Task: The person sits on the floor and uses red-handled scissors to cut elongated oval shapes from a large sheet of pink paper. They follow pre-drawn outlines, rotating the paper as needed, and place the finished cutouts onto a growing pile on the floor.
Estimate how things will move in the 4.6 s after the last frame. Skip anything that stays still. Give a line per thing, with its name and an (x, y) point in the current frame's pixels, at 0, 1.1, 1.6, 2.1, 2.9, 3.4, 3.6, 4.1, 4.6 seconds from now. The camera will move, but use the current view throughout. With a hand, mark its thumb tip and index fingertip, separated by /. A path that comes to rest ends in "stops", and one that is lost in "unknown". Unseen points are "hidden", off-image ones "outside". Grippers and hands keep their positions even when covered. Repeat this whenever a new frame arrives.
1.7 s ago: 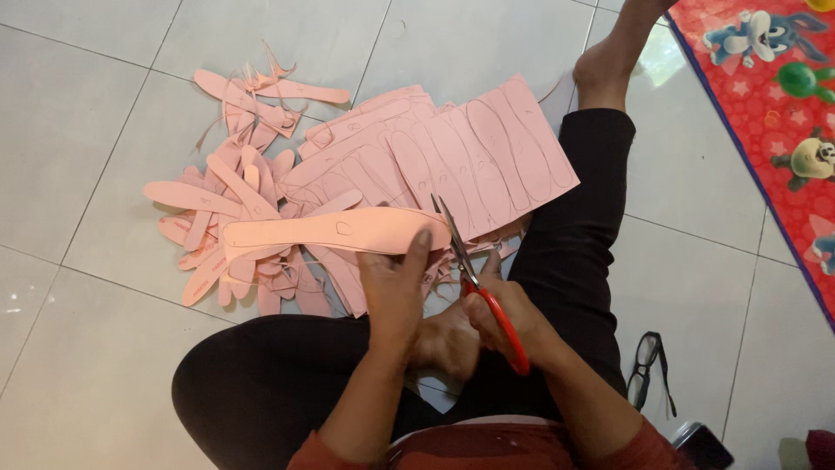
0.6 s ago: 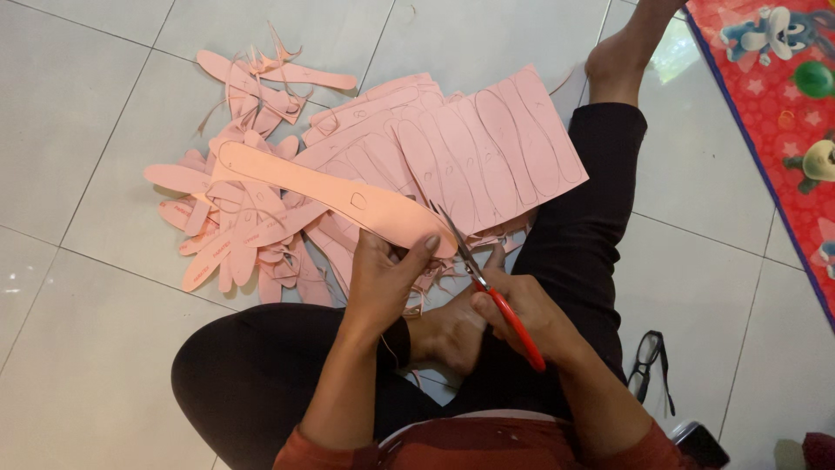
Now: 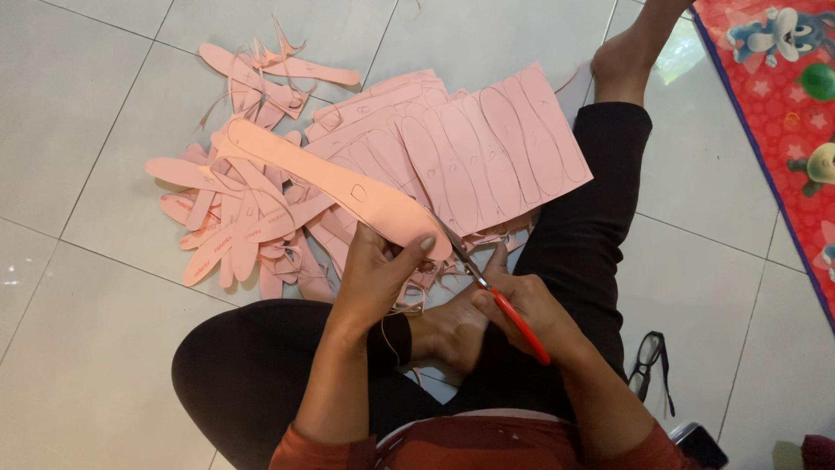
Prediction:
elongated pink paper cutout: (342, 185) (373, 164) (379, 163) (407, 171) (398, 226) (469, 312) (473, 316) (471, 324) (467, 328)
left hand: (429, 237)/(420, 224) (443, 232)/(414, 194) (439, 231)/(413, 195) (457, 246)/(435, 202) (370, 201)/(375, 187) (463, 249)/(447, 214) (465, 253)/(453, 219) (462, 253)/(450, 221) (463, 253)/(460, 225)
right hand: (477, 293)/(494, 312) (483, 289)/(481, 295) (477, 287)/(491, 302) (478, 287)/(476, 287) (479, 303)/(484, 304) (481, 292)/(464, 260) (485, 288)/(461, 260) (481, 296)/(466, 262) (484, 301)/(467, 268)

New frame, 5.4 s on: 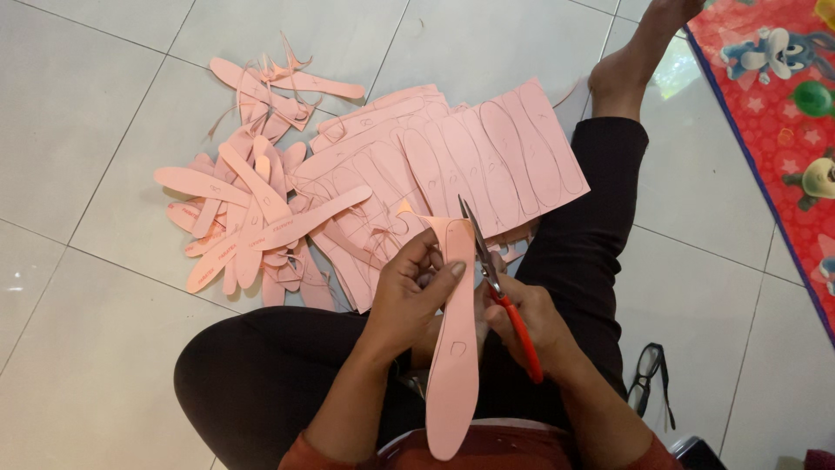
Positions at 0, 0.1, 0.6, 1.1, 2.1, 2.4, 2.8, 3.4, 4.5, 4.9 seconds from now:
elongated pink paper cutout: (457, 339) (457, 337) (454, 344) (438, 342) (388, 296) (382, 293) (369, 285) (342, 242) (346, 203) (350, 192)
left hand: (461, 266)/(458, 234) (461, 265)/(459, 233) (469, 282)/(477, 258) (458, 288)/(469, 273) (463, 249)/(462, 220) (458, 250)/(460, 218) (448, 248)/(455, 224) (431, 239)/(431, 218) (451, 249)/(441, 218) (440, 258)/(430, 216)
right hand: (485, 308)/(486, 310) (488, 308)/(481, 305) (504, 313)/(474, 266) (505, 323)/(506, 315) (498, 300)/(461, 271) (503, 301)/(458, 275) (502, 308)/(472, 304) (483, 316)/(481, 319) (481, 314)/(488, 255) (480, 321)/(480, 314)

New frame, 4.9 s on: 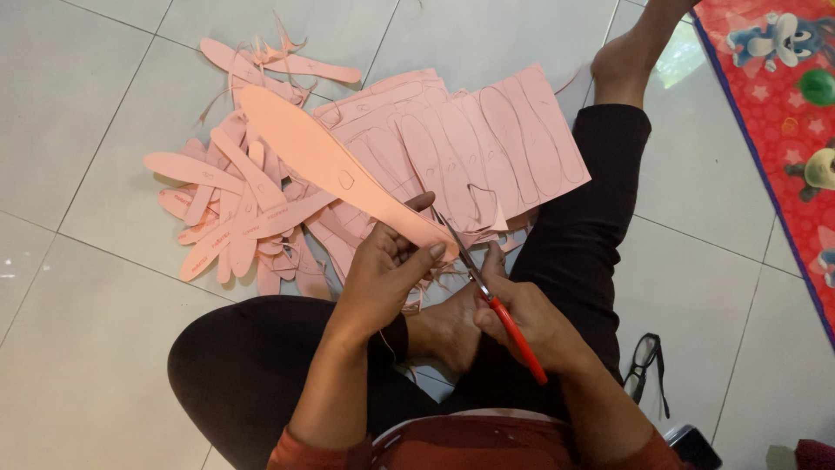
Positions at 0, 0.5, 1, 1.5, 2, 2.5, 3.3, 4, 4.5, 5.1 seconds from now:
red-handled scissors: (485, 294) (490, 298) (487, 286) (491, 286) (489, 286) (488, 287) (494, 288) (497, 280) (495, 282) (484, 272)
elongated pink paper cutout: (346, 179) (353, 173) (367, 143) (420, 148) (409, 145) (422, 165) (439, 173) (459, 218) (452, 214) (453, 245)
left hand: (438, 247)/(428, 204) (432, 253)/(423, 197) (426, 227)/(404, 199) (459, 246)/(440, 206) (450, 239)/(431, 202) (444, 238)/(425, 202) (460, 242)/(445, 206) (464, 249)/(442, 211) (461, 245)/(439, 210) (448, 231)/(434, 204)
right hand: (477, 311)/(477, 304) (478, 312)/(496, 320) (477, 299)/(478, 265) (478, 301)/(474, 283) (469, 291)/(481, 288) (469, 294)/(465, 253) (474, 287)/(470, 249) (467, 290)/(459, 245) (481, 269)/(462, 250) (471, 302)/(467, 266)

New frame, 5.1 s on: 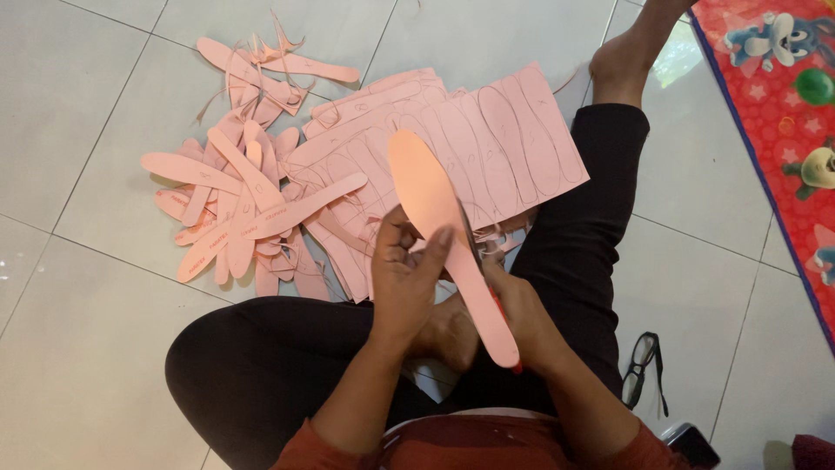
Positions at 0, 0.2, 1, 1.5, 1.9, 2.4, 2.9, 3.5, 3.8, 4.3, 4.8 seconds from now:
red-handled scissors: (483, 272) (492, 266) (485, 279) (493, 278) (492, 276) (496, 267) (522, 249) (530, 253) (496, 266) (473, 278) (475, 279)
elongated pink paper cutout: (453, 245) (469, 257) (457, 259) (471, 278) (467, 276) (434, 245) (456, 223) (373, 230) (331, 229) stops
left hand: (447, 231)/(433, 204) (460, 239)/(449, 213) (438, 226)/(422, 199) (459, 240)/(444, 212) (456, 238)/(442, 210) (416, 216)/(398, 194) (493, 279)/(480, 245) (455, 246)/(444, 230) (436, 234)/(399, 210) stops
right hand: (471, 302)/(466, 265) (469, 287)/(468, 246) (470, 295)/(470, 266) (469, 294)/(465, 258) (478, 286)/(474, 280) (484, 279)/(482, 305) (497, 266)/(495, 277) (540, 262)/(481, 242) (484, 283)/(464, 273) (463, 298)/(459, 290) (469, 295)/(468, 301)

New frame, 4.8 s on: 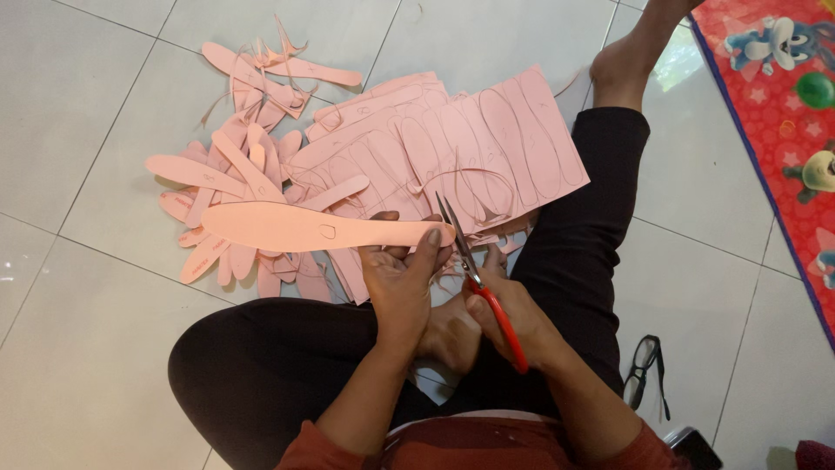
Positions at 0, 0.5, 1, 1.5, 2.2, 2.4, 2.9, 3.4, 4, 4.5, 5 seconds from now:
elongated pink paper cutout: (326, 230) (328, 227) (325, 216) (322, 237) (326, 253) (327, 255) (329, 257) (328, 249) (314, 250) (320, 258) (328, 268)
left hand: (432, 233)/(399, 214) (431, 235)/(398, 214) (428, 234)/(397, 215) (424, 231)/(394, 215) (427, 234)/(396, 219) (427, 236)/(396, 222) (428, 235)/(398, 224) (426, 234)/(395, 220) (404, 224)/(369, 211) (395, 229)/(369, 217) (392, 223)/(386, 216)
right hand: (469, 297)/(469, 303) (474, 298)/(474, 306) (476, 302)/(481, 294) (465, 298)/(456, 294) (462, 304)/(457, 294) (461, 303)/(458, 295) (462, 300)/(460, 297) (461, 295)/(472, 305) (463, 279)/(459, 304) (460, 278)/(457, 290) (454, 293)/(451, 307)

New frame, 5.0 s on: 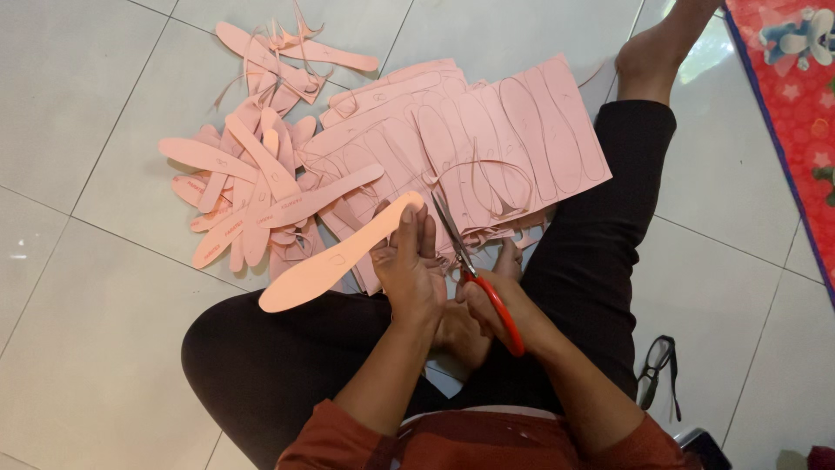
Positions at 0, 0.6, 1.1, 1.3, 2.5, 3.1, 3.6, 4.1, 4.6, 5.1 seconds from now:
red-handled scissors: (475, 274) (495, 241) (502, 235) (494, 239) (473, 288) (483, 281) (478, 296) (487, 300) (497, 297) (494, 298)
elongated pink paper cutout: (339, 257) (326, 178) (292, 167) (292, 167) hidden hidden hidden hidden hidden hidden
large pink sheet with drawn outlines: (513, 144) (513, 144) (513, 144) (515, 151) (366, 77) (394, 96) (440, 111) (450, 112) (364, 94) (357, 98)
left hand: (406, 214)/(400, 207) (413, 185)/(394, 162) (474, 182)/(436, 172) (478, 169)/(465, 163) (375, 200)/(355, 179) (379, 217)/(369, 192) (406, 224)/(398, 201) (411, 227)/(400, 199) (380, 218)/(355, 188) (370, 219)/(348, 194)
right hand: (466, 287)/(461, 300) (472, 238)/(475, 258) (475, 226)/(474, 250) (463, 228)/(467, 248) (461, 312)/(447, 286) (462, 306)/(465, 266) (468, 327)/(457, 290) (481, 325)/(470, 312) (493, 320)/(475, 310) (507, 344)/(465, 298)

